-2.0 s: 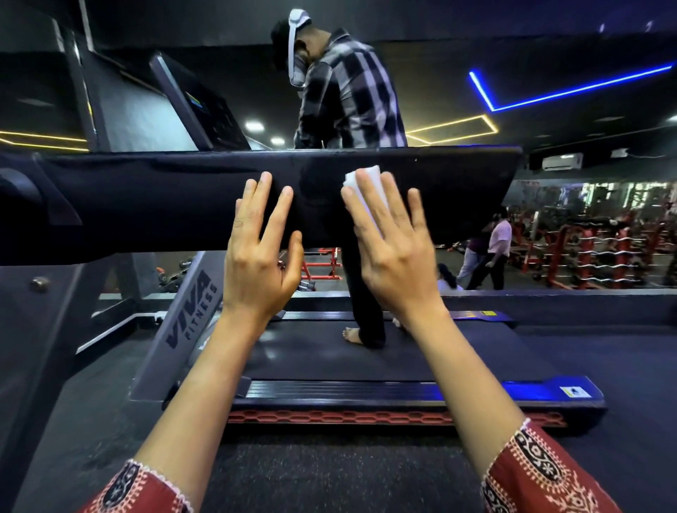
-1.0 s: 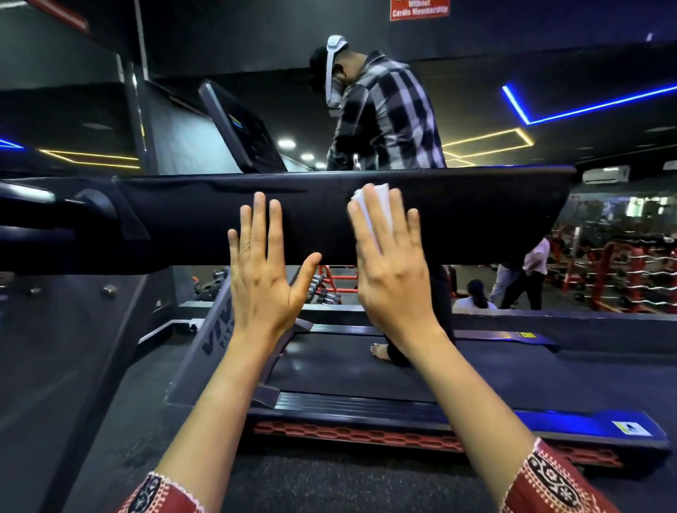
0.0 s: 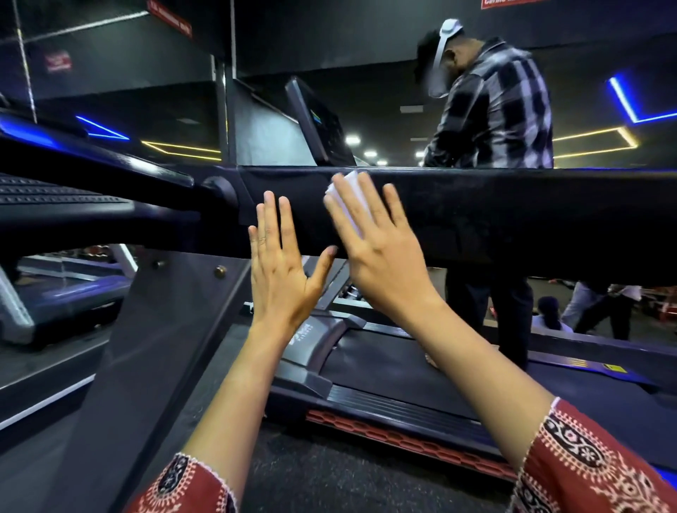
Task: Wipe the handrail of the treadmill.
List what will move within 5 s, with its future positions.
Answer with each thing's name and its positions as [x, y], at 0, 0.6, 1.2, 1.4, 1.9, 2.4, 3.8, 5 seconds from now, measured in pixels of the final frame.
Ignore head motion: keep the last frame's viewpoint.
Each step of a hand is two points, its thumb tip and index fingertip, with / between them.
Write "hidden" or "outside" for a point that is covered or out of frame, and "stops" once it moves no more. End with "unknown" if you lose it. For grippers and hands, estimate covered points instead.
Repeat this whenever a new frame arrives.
white folded wipe: [347, 195] [299, 226] [254, 176] [260, 200] [303, 207] [471, 222] [610, 169] outside
left hand: [331, 241]/[278, 197] [288, 246]/[250, 201] [265, 254]/[227, 210] [266, 263]/[231, 218] [289, 255]/[255, 215] [377, 250]/[351, 203] [525, 190]/[502, 165] outside
right hand: [358, 231]/[344, 182] [315, 256]/[294, 214] [254, 206]/[246, 172] [270, 230]/[254, 189] [311, 239]/[297, 194] [455, 242]/[468, 190] [592, 182]/[591, 159] outside

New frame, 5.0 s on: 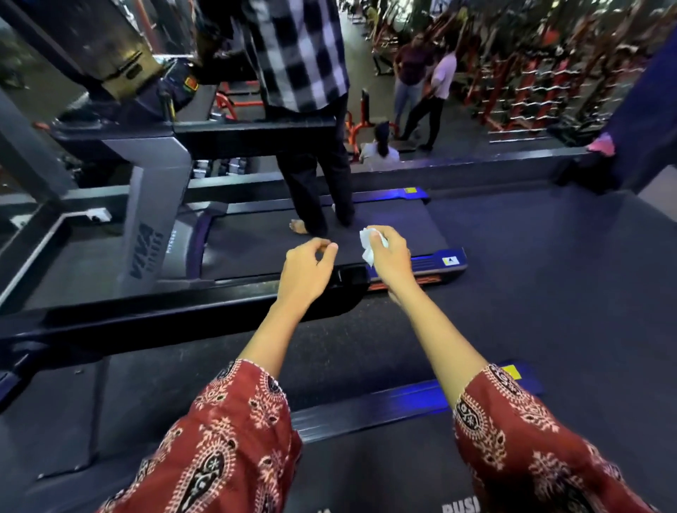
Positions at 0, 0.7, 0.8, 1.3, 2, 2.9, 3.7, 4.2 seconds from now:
white folded wipe: [371, 244] [485, 242] [496, 240] [432, 212] [326, 192] [280, 237] [138, 258] [36, 280]
left hand: [332, 243]/[330, 243] [465, 251]/[450, 248] [475, 250]/[459, 246] [419, 219]/[405, 218] [324, 201]/[313, 205] [280, 247]/[269, 253] [135, 262]/[122, 271] [67, 269]/[60, 284]
right hand: [374, 233]/[364, 230] [490, 243]/[481, 237] [499, 241]/[490, 237] [433, 214]/[424, 209] [328, 191]/[320, 192] [278, 235]/[269, 238] [130, 255]/[120, 260] [32, 276]/[17, 284]

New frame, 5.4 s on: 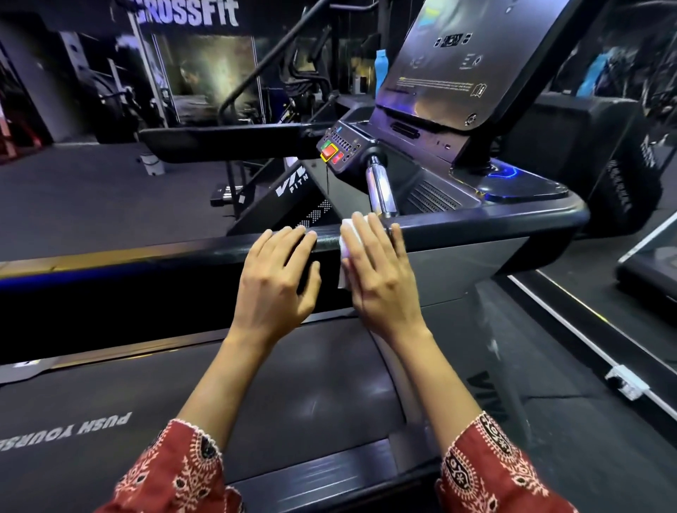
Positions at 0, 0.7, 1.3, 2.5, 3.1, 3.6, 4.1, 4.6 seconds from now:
white folded wipe: [353, 245] [367, 243] [353, 240] [190, 252] [245, 284] [320, 262] [361, 266] [380, 252]
left hand: [310, 258]/[304, 230] [308, 261]/[304, 230] [301, 261]/[299, 232] [142, 273]/[139, 247] [196, 283]/[192, 253] [252, 282]/[250, 252] [270, 281]/[269, 248] [279, 280]/[277, 247]
right hand: [355, 250]/[356, 220] [358, 239]/[363, 217] [354, 252]/[361, 224] [192, 263]/[204, 234] [254, 297]/[262, 266] [310, 275]/[322, 240] [353, 278]/[373, 247] [373, 256]/[398, 228]

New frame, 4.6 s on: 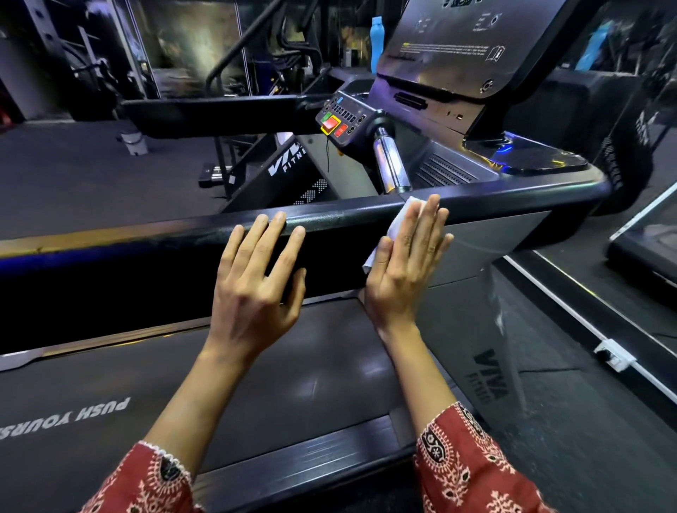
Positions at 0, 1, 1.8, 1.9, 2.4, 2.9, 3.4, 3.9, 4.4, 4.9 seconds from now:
white folded wipe: [399, 227] [353, 259] [198, 256] [196, 254] [238, 221] [275, 207] [300, 200] [213, 215] [172, 218] [41, 243]
left hand: [293, 259]/[290, 222] [258, 273]/[253, 238] [125, 288]/[109, 248] [119, 286]/[105, 246] [135, 266]/[125, 231] [197, 248]/[187, 216] [201, 247]/[189, 216] [155, 250]/[142, 220] [65, 260]/[52, 233] outside
right hand: [392, 232]/[419, 201] [338, 281]/[363, 247] [196, 280]/[205, 242] [203, 271]/[209, 228] [234, 225]/[252, 204] [282, 215]/[288, 199] [297, 204]/[306, 195] [216, 220]/[229, 205] [161, 222]/[185, 207] [39, 247]/[67, 224]

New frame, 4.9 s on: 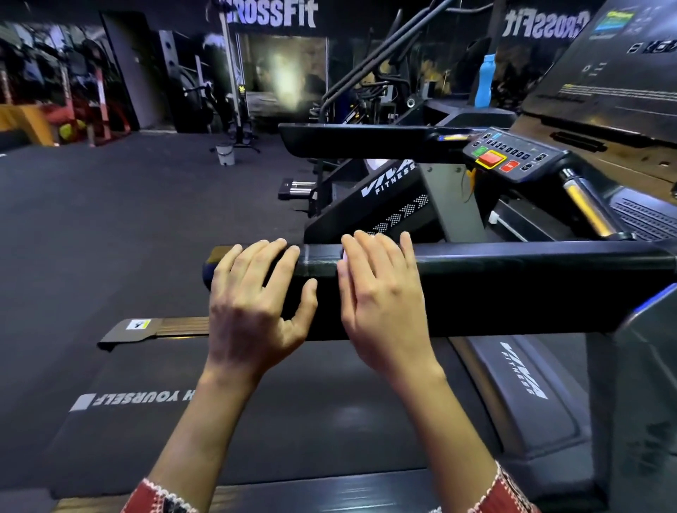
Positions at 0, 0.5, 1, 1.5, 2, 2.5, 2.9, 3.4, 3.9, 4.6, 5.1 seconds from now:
white folded wipe: [347, 253] [310, 238] [219, 250] [316, 288] [376, 297] [467, 299] [559, 282] [617, 296] [605, 264] outside outside
left hand: [300, 271]/[283, 246] [218, 279]/[205, 251] [190, 292]/[183, 263] [243, 313]/[228, 274] [301, 316]/[302, 282] [394, 312]/[403, 279] [443, 310]/[454, 275] [504, 305]/[519, 269] [554, 283]/[548, 249] [641, 274]/[616, 244] outside
right hand: [356, 257]/[361, 238] [311, 245]/[317, 236] [220, 260]/[233, 240] [305, 302]/[320, 267] [364, 313]/[383, 280] [450, 319]/[478, 289] [532, 289]/[583, 257] [597, 303]/[649, 274] [615, 277]/[611, 245] outside outside

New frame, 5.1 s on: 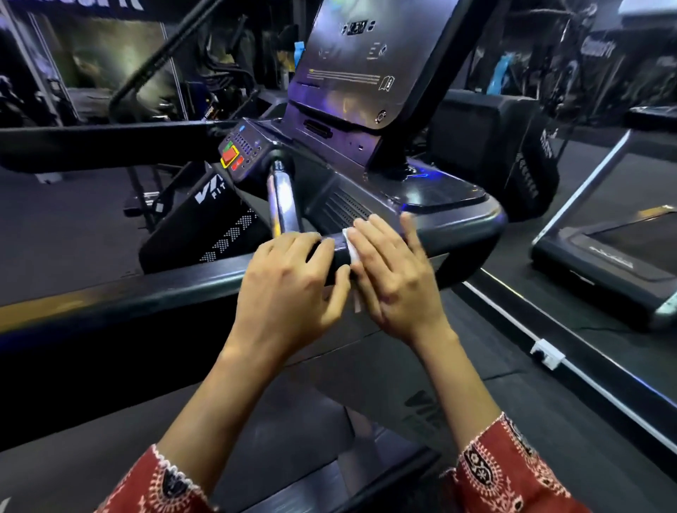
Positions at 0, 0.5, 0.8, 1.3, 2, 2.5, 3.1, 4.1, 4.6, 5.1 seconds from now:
white folded wipe: [354, 257] [462, 234] [480, 239] [410, 249] [479, 261] [472, 233] [479, 227] [412, 227] [312, 239] [89, 320]
left hand: [339, 263]/[321, 254] [412, 252]/[395, 231] [408, 259]/[400, 233] [402, 254]/[384, 231] [415, 268]/[420, 236] [445, 249]/[436, 221] [458, 241]/[441, 216] [358, 268]/[345, 242] [243, 287]/[223, 261] outside
right hand: [365, 253]/[363, 225] [462, 230]/[456, 206] [462, 253]/[483, 215] [431, 225]/[422, 207] [455, 274]/[484, 242] [487, 237]/[480, 208] [495, 231]/[486, 202] [426, 236]/[419, 215] [310, 244]/[313, 236] [103, 334]/[102, 299]

